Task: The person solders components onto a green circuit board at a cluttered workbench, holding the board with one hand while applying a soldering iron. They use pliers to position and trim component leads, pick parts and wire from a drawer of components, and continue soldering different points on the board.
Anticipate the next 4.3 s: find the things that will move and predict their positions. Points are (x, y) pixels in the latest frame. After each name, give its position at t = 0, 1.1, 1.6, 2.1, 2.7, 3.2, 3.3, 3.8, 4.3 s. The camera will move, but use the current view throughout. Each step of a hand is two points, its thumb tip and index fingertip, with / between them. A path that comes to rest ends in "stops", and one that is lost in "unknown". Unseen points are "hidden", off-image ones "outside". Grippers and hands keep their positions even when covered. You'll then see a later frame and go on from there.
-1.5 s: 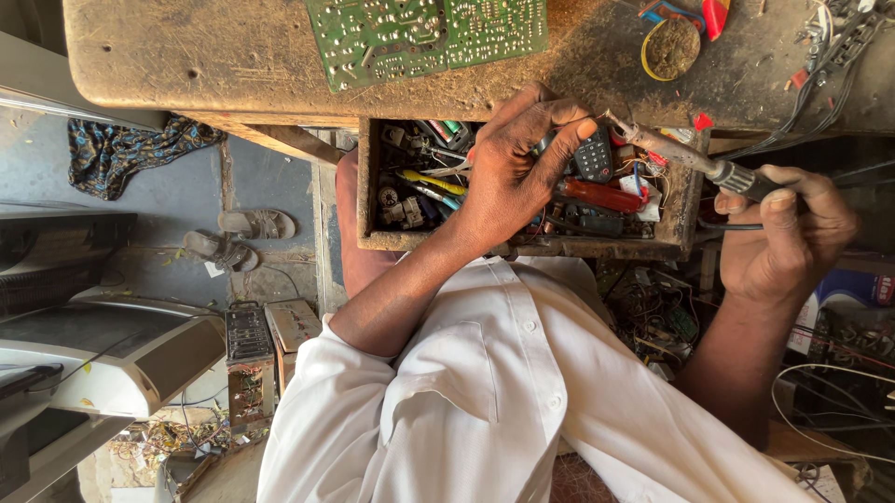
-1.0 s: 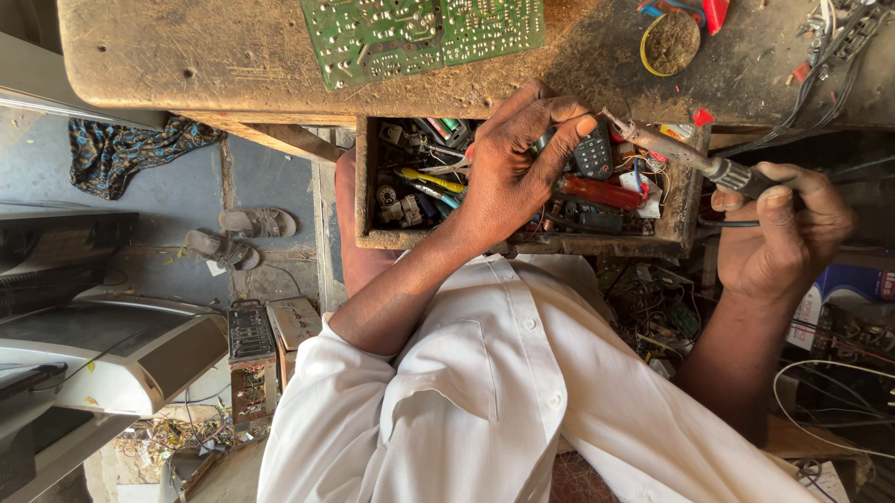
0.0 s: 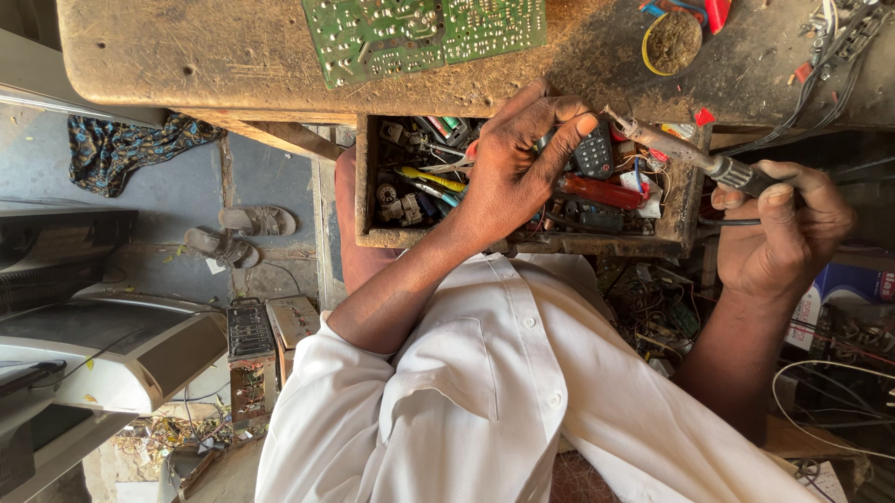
soldering iron with black handle: (720, 168) (766, 125) (815, 109) (749, 113) (743, 110) (806, 122) (784, 140) (710, 180) (708, 179)
thin red wire: (597, 113) (630, 167) (628, 164) (625, 161) (622, 160) (593, 114) (589, 108) stops
left hand: (589, 129)/(588, 115) (623, 180)/(627, 174) (598, 161)/(602, 155) (605, 164)/(608, 154) (611, 170)/(613, 162) (579, 131)/(583, 119) (574, 122)/(579, 117) (567, 120)/(578, 103) (573, 122)/(587, 112)
right hand: (777, 186)/(762, 183) (649, 182)/(705, 160) (688, 157)/(737, 150) (641, 162)/(695, 141) (641, 157)/(688, 143) (785, 168)/(779, 145) (793, 185)/(805, 155) (746, 207)/(749, 193) (742, 202)/(745, 189)

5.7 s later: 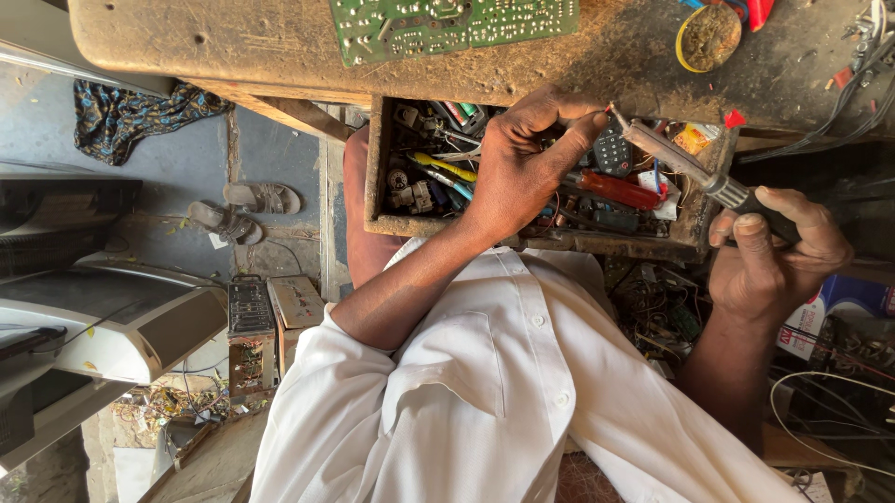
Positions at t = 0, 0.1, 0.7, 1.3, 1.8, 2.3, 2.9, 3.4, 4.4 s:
soldering iron with black handle: (720, 186) (718, 188) (721, 190) (721, 193) (725, 191) (823, 181) (837, 201) (828, 202) (829, 191)
thin red wire: (607, 109) (607, 110) (611, 112) (612, 113) (614, 108) (649, 98) hidden hidden hidden
left hand: (595, 127)/(603, 116) (595, 126)/(602, 117) (603, 124)/(608, 121) (601, 125)/(608, 122) (602, 126)/(605, 128) (631, 112)/(640, 100) (662, 58)/(678, 50) (658, 41)/(693, 38) (706, 44)/(718, 19)
right hand: (750, 216)/(758, 206) (750, 216)/(758, 206) (749, 219)/(759, 206) (754, 220)/(759, 209) (760, 220)/(762, 208) (852, 222)/(857, 208) (862, 241)/(860, 232) (852, 237)/(847, 232) (862, 232)/(864, 219)

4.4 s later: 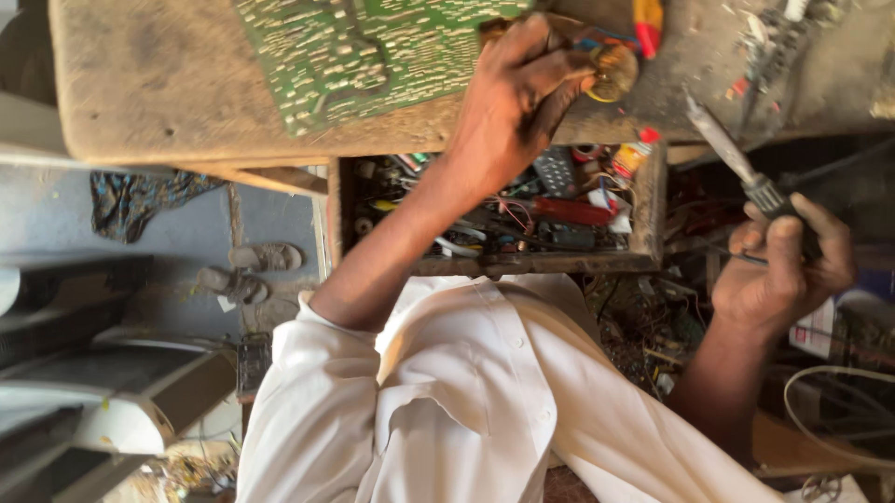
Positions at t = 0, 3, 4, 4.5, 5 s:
soldering iron with black handle: (757, 187) (781, 116) (630, 109) (621, 106) (617, 101)
left hand: (591, 83)/(591, 63) (462, 96)/(441, 74) stops
right hand: (794, 222)/(795, 209) (844, 177)/(797, 190) (665, 139)/(689, 121) (655, 133)/(677, 115) (656, 126)/(671, 106)

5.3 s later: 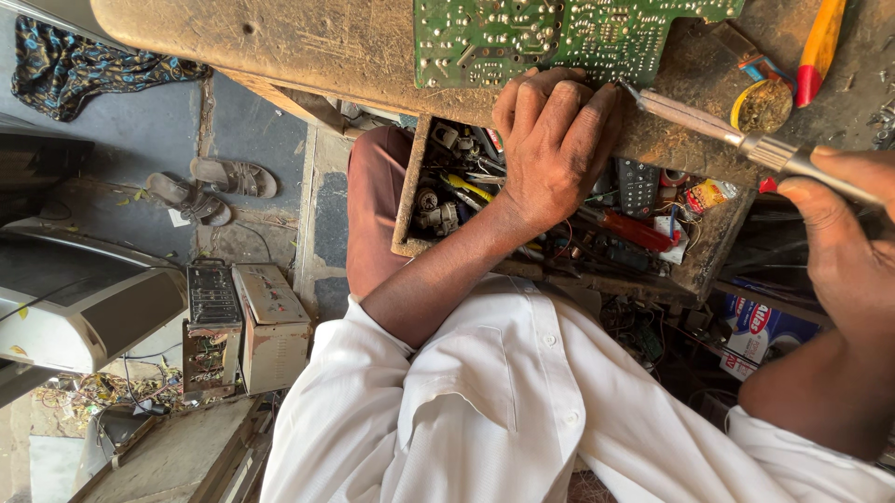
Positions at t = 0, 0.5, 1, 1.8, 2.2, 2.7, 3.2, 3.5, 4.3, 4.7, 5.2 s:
soldering iron with black handle: (762, 149) (776, 144) (771, 136) (748, 141) (761, 127) (762, 130) (760, 138) (752, 145) (752, 149) (759, 146) (789, 143)
right hand: (802, 204)/(824, 185) (815, 182)/(841, 162) (813, 183)/(830, 171) (785, 189)/(798, 151) (802, 165)/(813, 134) (801, 179)/(811, 141) (803, 179)/(803, 154) (783, 182)/(795, 154) (784, 186)/(799, 168) (801, 190)/(812, 167) (829, 195)/(842, 175)

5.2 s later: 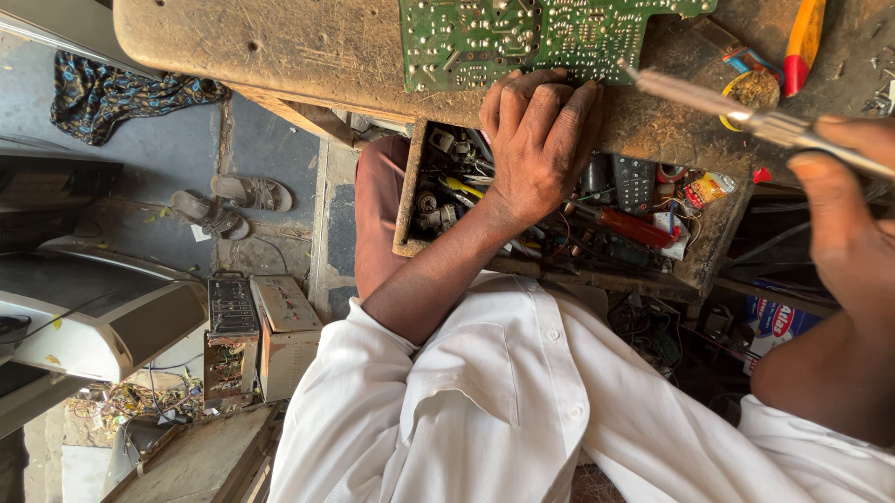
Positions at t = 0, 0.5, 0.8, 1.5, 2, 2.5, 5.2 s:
soldering iron with black handle: (772, 127) (768, 144) (751, 144) (739, 138) (729, 122) (720, 126) hidden
left hand: (596, 111)/(593, 78) (597, 110)/(593, 80) (599, 107)/(594, 78) (601, 109)/(594, 79) (600, 107)/(594, 79) (600, 106)/(593, 79) (582, 119)/(581, 93)
right hand: (815, 176)/(825, 156) (804, 189)/(827, 168) (790, 186)/(811, 169) (777, 178)/(790, 157) (764, 154)/(771, 130) (755, 160)/(754, 132) unknown

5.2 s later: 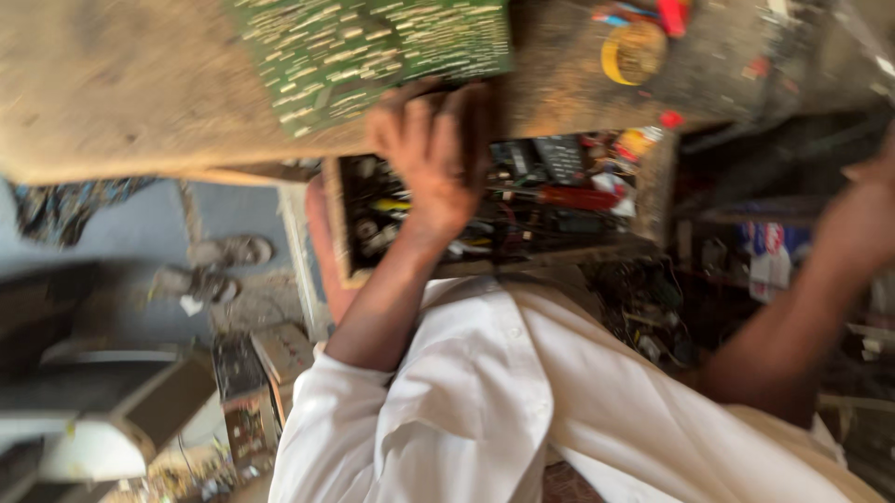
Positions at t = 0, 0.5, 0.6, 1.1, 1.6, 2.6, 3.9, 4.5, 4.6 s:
thin red wire: hidden hidden hidden hidden (390, 165) (425, 137) (461, 111) hidden hidden
wire cutter with blue and red handles: (622, 14) hidden hidden hidden hidden hidden (497, 254) (536, 216) (539, 215)
left hand: (482, 107)/(469, 83) (477, 118)/(468, 99) (479, 120)/(468, 103) (454, 141)/(445, 134) (355, 201)/(345, 191) (388, 227)/(358, 199) (451, 142)/(448, 139) (438, 79)/(432, 78) (435, 35)/(423, 34)

